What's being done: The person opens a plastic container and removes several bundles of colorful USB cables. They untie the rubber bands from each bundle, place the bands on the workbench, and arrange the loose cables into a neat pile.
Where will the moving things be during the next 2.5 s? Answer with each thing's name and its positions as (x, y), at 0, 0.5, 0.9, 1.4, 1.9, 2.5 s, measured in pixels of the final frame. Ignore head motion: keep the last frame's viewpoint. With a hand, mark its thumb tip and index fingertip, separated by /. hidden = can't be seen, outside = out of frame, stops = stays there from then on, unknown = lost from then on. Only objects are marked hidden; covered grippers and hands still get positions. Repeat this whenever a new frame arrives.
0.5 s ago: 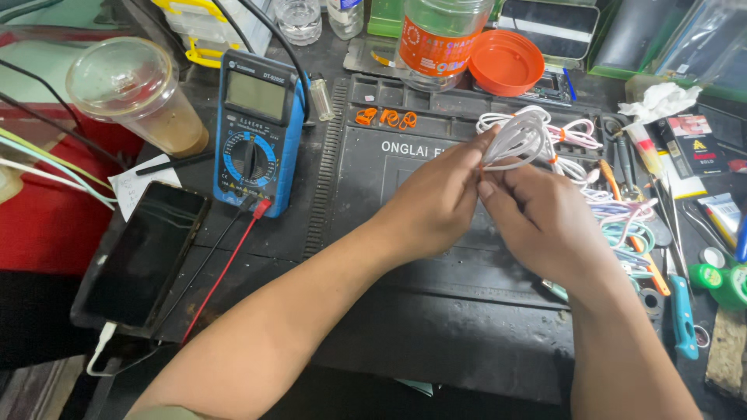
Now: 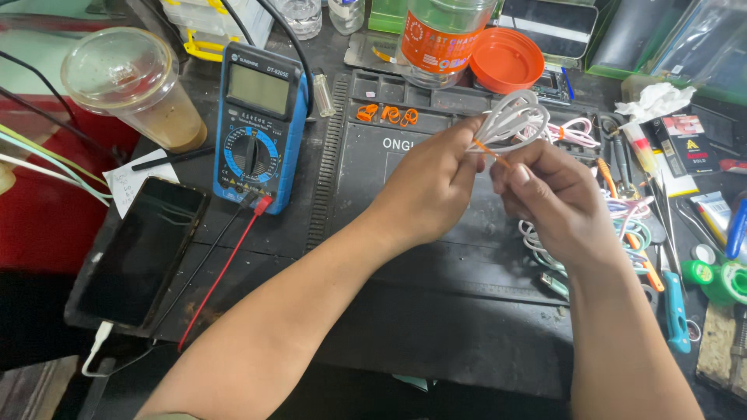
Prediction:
coiled white USB cable: (511, 123) (515, 145) (490, 138) (597, 194) (523, 227) (523, 227)
orange rubber band: (486, 150) (530, 138) (627, 116) (727, 126) (581, 153) (518, 161)
left hand: (475, 152)/(487, 115) (467, 179)/(493, 131) (449, 163)/(474, 121) (546, 202)/(577, 181) (538, 176)/(548, 126) (516, 169)/(533, 148)
right hand: (517, 170)/(502, 180) (562, 135)/(560, 144) (648, 114)/(648, 126) (738, 145)/(716, 139) (571, 146)/(575, 156) (515, 157)/(555, 162)

